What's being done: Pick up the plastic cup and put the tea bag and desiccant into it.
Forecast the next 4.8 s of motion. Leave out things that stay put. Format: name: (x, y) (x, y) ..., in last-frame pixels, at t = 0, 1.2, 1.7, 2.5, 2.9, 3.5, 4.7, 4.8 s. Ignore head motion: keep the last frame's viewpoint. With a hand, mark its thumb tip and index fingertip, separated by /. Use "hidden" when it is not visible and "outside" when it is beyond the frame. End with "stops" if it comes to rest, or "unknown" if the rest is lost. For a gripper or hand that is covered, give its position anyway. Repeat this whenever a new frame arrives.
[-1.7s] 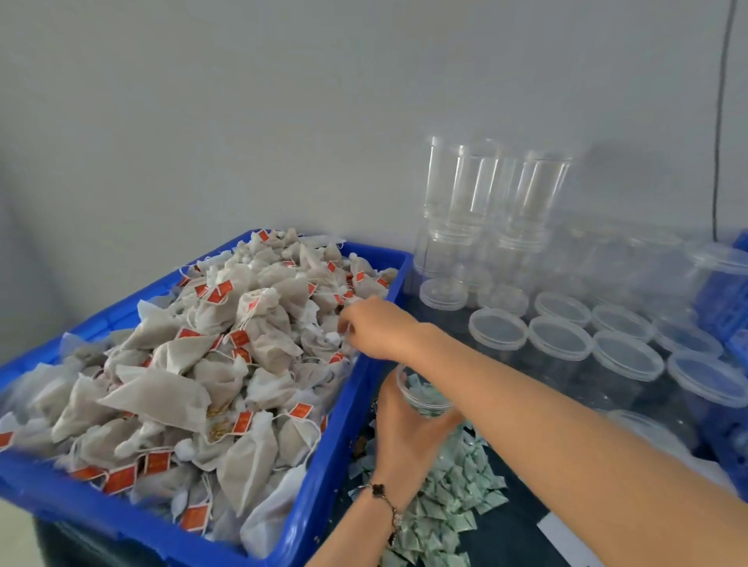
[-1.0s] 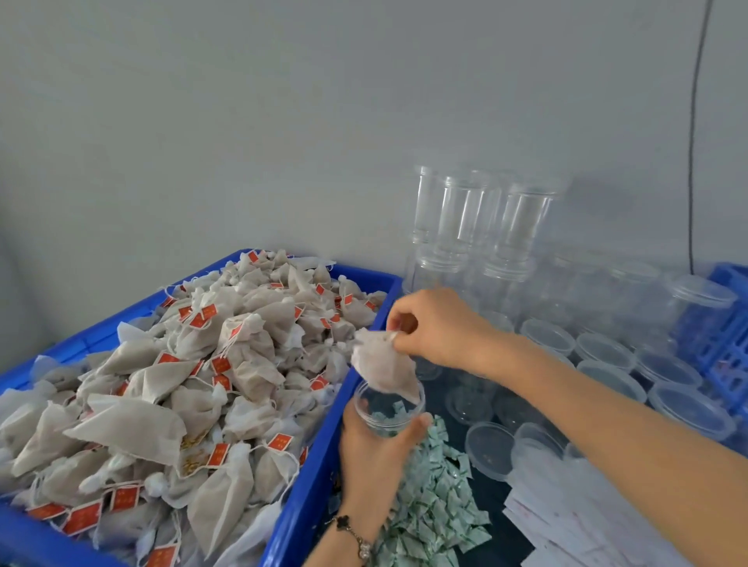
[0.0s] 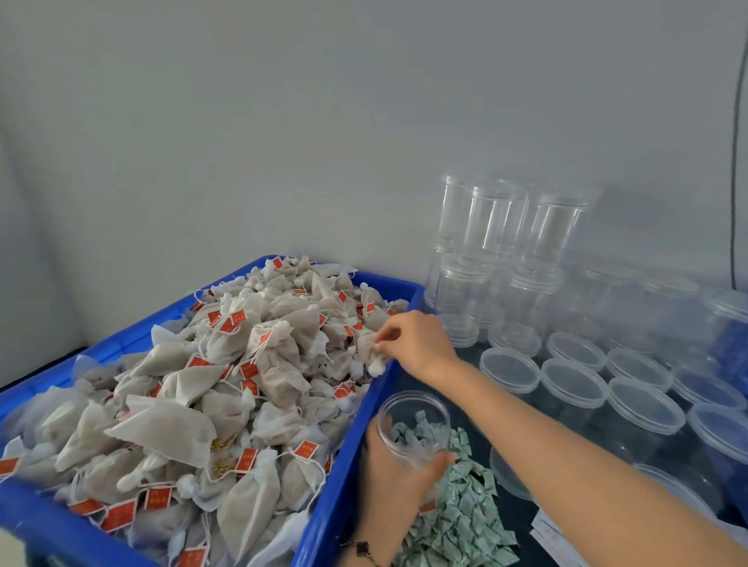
clear plastic cup: (414, 435) (411, 441) (413, 441) (414, 442) (415, 442) (413, 467) outside outside
white tea bag with red tag: (372, 352) (409, 455) hidden hidden hidden hidden hidden hidden
white tea bag with red tag: hidden (368, 352) (421, 396) (411, 446) (409, 445) hidden hidden hidden
white tea bag with red tag: hidden hidden hidden (341, 360) (393, 361) (413, 452) outside outside
left hand: (456, 453)/(400, 399) (435, 436)/(380, 401) (453, 462)/(395, 408) (450, 466)/(393, 413) (458, 466)/(399, 409) (461, 489)/(407, 439) outside/(571, 554) outside/(572, 554)
right hand: (371, 342)/(370, 343) (373, 338)/(371, 343) (415, 394)/(417, 388) (352, 357)/(339, 352) (405, 311)/(395, 307) (488, 486)/(477, 471) (637, 537)/(625, 530) outside

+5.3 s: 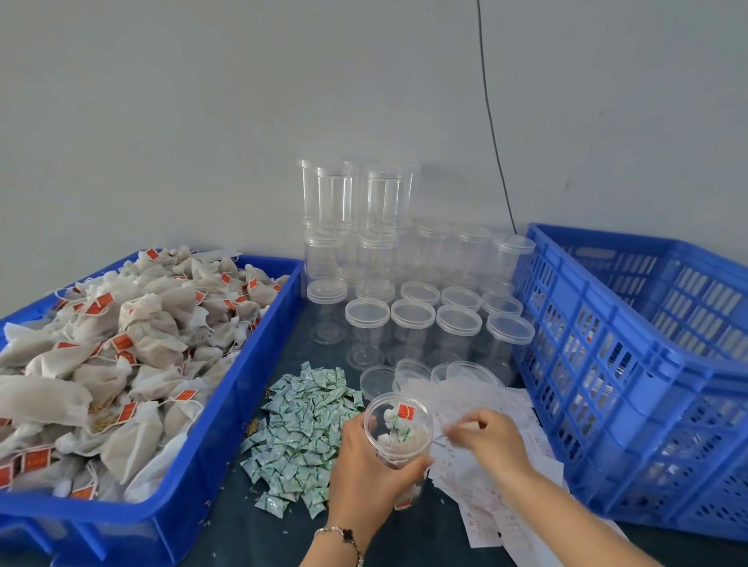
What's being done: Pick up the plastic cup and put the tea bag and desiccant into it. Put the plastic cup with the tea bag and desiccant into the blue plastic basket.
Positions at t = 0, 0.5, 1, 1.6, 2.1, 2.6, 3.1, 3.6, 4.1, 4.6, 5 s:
clear plastic cup: (399, 437) (396, 437) (394, 439) (601, 280) outside (718, 300) (653, 351) (645, 355) (634, 343) (634, 343) hidden
white paper slip: (458, 429) (411, 408) (397, 425) (569, 273) hidden hidden hidden (641, 347) (630, 344) (630, 344) hidden
left hand: (433, 464)/(382, 418) (434, 466)/(378, 414) (430, 465)/(384, 413) (618, 294)/(544, 253) outside/(733, 141) (711, 291)/(699, 283) (641, 341)/(645, 333) (615, 339)/(616, 347) (647, 274)/(640, 278) (455, 271)/(446, 272) (358, 256)/(354, 260)
right hand: (441, 418)/(452, 423) (412, 385)/(407, 389) (394, 400)/(387, 392) (582, 263)/(561, 259) outside (709, 278)/(716, 280) (669, 342)/(663, 348) (669, 361)/(629, 350) (674, 299)/(656, 298) (530, 234)/(516, 234) (430, 234)/(419, 236)

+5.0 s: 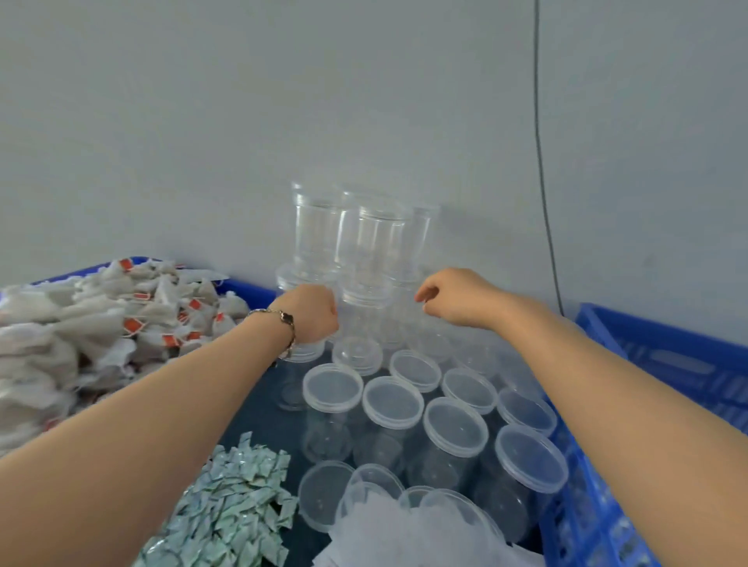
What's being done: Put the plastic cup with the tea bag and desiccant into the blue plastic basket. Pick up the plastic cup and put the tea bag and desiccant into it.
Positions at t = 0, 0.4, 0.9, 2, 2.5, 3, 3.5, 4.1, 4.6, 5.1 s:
clear plastic cup: (375, 249) (383, 247) (379, 289) outside outside outside outside (197, 500) (202, 447) (204, 440)
clear plastic lid: (381, 212) (385, 213) (378, 244) outside outside (300, 512) (390, 549) hidden hidden hidden
left hand: (330, 312)/(327, 315) (376, 275)/(357, 240) (388, 295)/(345, 272) outside outside outside outside (208, 534)/(180, 449) (227, 469)/(173, 404) (230, 450)/(165, 401)
right hand: (430, 301)/(418, 300) (396, 268)/(405, 242) (411, 316)/(417, 268) outside outside outside/(286, 477) (388, 544)/(441, 485) (155, 419)/(161, 394) (196, 337)/(196, 332) (198, 323)/(203, 328)

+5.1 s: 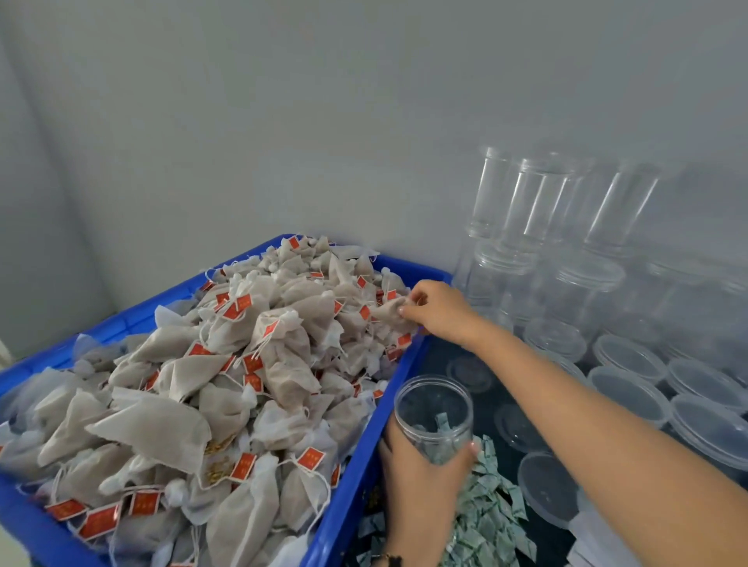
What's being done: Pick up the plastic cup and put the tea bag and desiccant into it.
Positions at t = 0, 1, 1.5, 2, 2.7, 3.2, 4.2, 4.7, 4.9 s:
clear plastic cup: (435, 426) (447, 432) (445, 441) (438, 437) (445, 432) (444, 443) (448, 432) stops
white tea bag with red tag: (392, 311) (442, 460) hidden hidden hidden hidden hidden hidden hidden
white tea bag with red tag: hidden (394, 294) (426, 407) (437, 451) hidden hidden hidden hidden hidden
white tea bag with red tag: hidden hidden hidden (354, 350) (445, 419) (443, 455) (447, 448) hidden hidden
white tea bag with red tag: hidden hidden hidden hidden hidden hidden (390, 336) (445, 447) (446, 444)
left hand: (478, 441)/(392, 385) (487, 475)/(408, 420) (490, 468)/(408, 417) (482, 466)/(409, 420) (490, 471)/(412, 424) (480, 464)/(409, 422) (483, 468)/(417, 421) (486, 471)/(417, 406) (492, 476)/(413, 411)
right hand: (401, 306)/(406, 311) (406, 304)/(400, 299) (455, 408)/(436, 408) (365, 356)/(351, 354) (460, 397)/(431, 385) (411, 410)/(407, 407) (375, 330)/(388, 318) (348, 357)/(334, 359) (355, 336)/(342, 337)

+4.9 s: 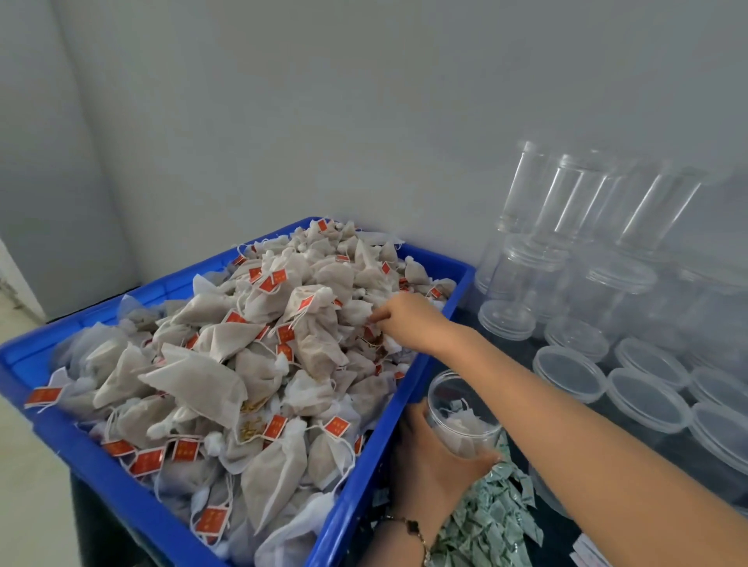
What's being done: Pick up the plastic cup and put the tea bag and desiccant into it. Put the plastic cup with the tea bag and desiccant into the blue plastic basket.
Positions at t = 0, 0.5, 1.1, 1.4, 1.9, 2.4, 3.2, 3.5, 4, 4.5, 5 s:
clear plastic cup: (464, 419) (477, 429) (528, 519) outside outside outside outside outside outside hidden outside
white tea bag with red tag: (356, 313) (485, 422) (542, 553) outside outside outside outside outside hidden hidden hidden
left hand: (508, 461)/(431, 395) (517, 468)/(445, 410) outside/(477, 476) outside/(485, 533) outside outside outside outside outside unknown
right hand: (381, 318)/(368, 318) (497, 418)/(480, 398) (643, 460)/(609, 483) outside outside outside outside outside outside unknown

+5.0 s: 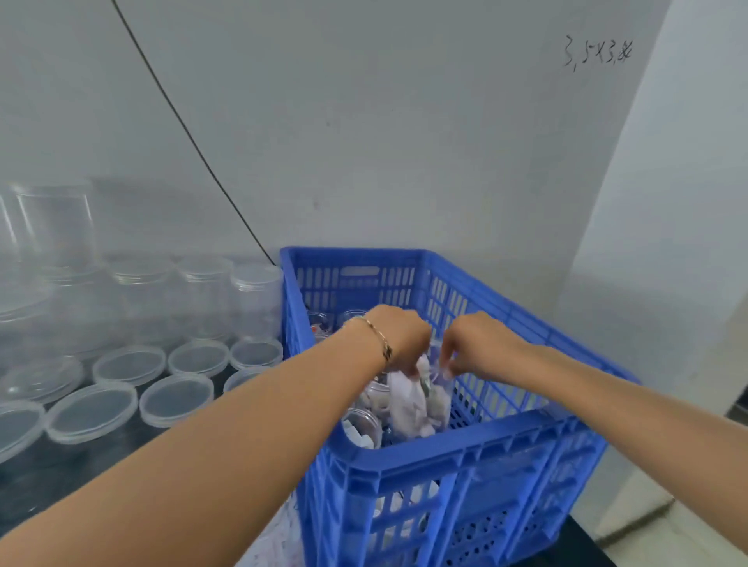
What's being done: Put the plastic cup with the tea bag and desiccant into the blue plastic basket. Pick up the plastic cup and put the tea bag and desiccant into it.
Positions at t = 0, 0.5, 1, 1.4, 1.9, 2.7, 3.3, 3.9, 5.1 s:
clear plastic cup: (421, 395) (407, 434) (406, 428) (403, 428) hidden hidden hidden hidden hidden
white paper slip: (378, 340) (390, 401) (398, 436) hidden hidden hidden hidden hidden hidden
left hand: (421, 376)/(413, 356) (396, 430)/(399, 432) (387, 426)/(387, 415) (401, 337)/(390, 345) (53, 328)/(71, 330) outside outside outside outside
right hand: (443, 376)/(440, 370) (453, 443)/(435, 429) (446, 448)/(421, 417) (410, 342)/(401, 346) (140, 321)/(101, 316) outside outside outside outside

